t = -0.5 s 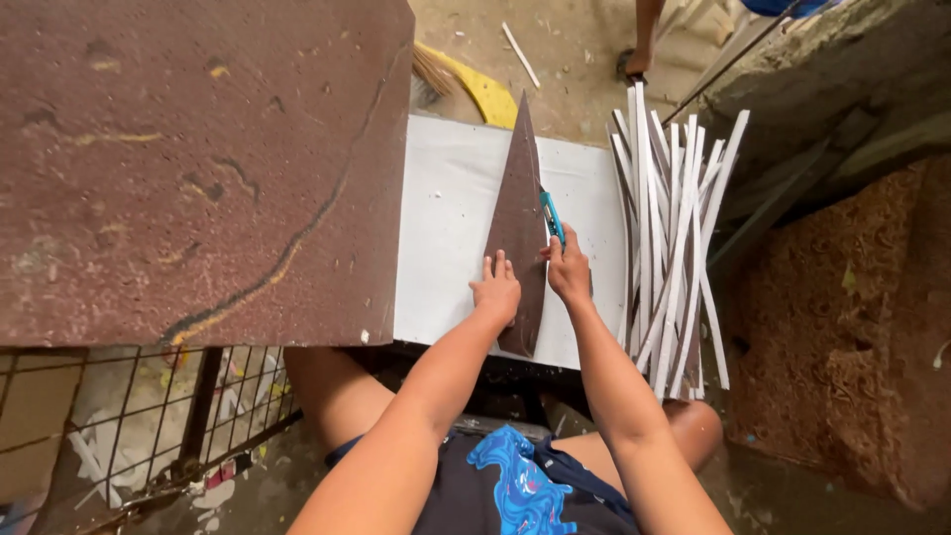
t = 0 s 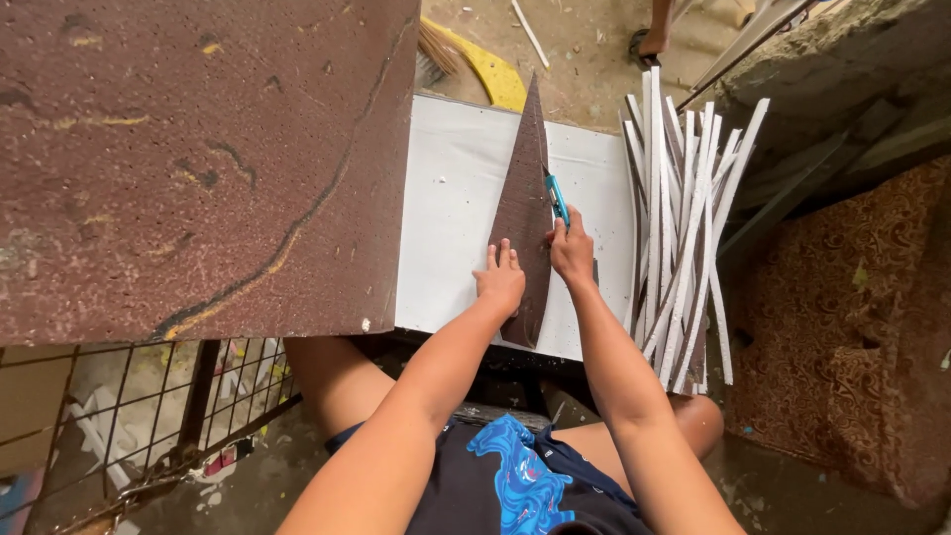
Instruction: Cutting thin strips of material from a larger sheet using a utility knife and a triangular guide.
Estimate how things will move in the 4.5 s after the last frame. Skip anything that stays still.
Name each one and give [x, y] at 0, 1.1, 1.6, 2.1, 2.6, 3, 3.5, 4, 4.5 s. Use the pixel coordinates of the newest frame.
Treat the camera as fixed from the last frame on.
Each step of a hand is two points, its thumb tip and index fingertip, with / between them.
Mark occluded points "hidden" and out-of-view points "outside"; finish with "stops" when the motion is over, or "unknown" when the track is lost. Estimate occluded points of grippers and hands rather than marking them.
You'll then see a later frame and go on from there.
blue utility knife: [556, 198] [547, 198] [550, 269] [544, 308] [535, 350] [536, 395] [575, 274] [577, 273] [612, 277]
thin brown-and-white foam strip: hidden hidden hidden hidden [548, 221] [548, 221] [548, 221] [558, 227] [614, 188]
left hand: [509, 316]/[511, 255] [508, 315]/[510, 255] [508, 314]/[510, 254] [508, 315]/[510, 253] [509, 311]/[509, 249] [510, 315]/[509, 251] [513, 312]/[511, 250] [506, 270]/[482, 239] [500, 260]/[489, 243]
right hand: [559, 219]/[562, 205] [551, 223]/[551, 204] [549, 295]/[554, 276] [541, 337]/[548, 314] [532, 377]/[545, 347] [547, 414]/[547, 388] [569, 302]/[565, 300] [538, 287]/[551, 296] [576, 285]/[585, 296]

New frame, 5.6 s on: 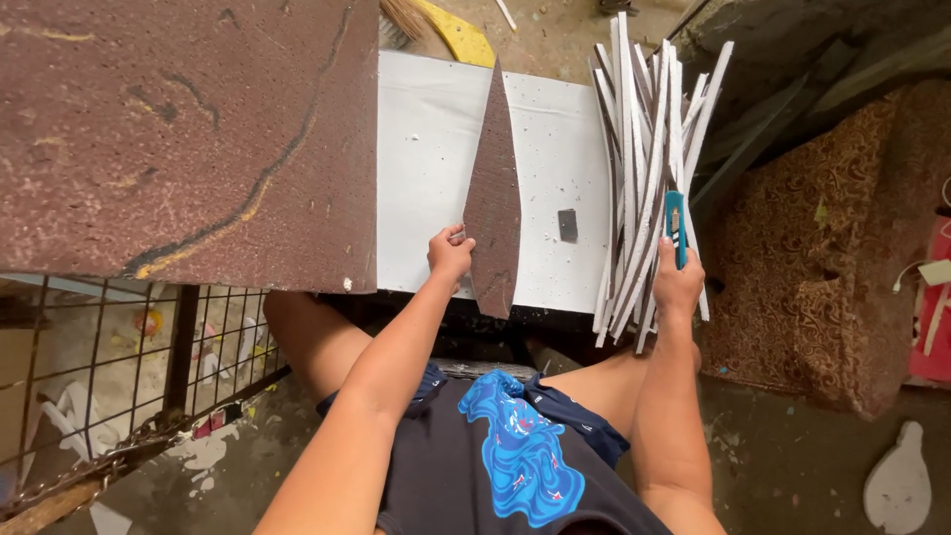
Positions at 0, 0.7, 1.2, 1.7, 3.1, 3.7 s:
blue utility knife: [675, 224] [551, 200] [541, 214] [514, 131] [502, 103] [502, 99]
left hand: [474, 242]/[463, 226] [476, 230]/[452, 205] [485, 215]/[469, 188] [491, 219]/[471, 189] stops
right hand: [664, 235]/[665, 264] [554, 223]/[546, 223] [542, 234]/[532, 232] [509, 157]/[517, 135] [502, 131]/[510, 102] [501, 131]/[512, 101]

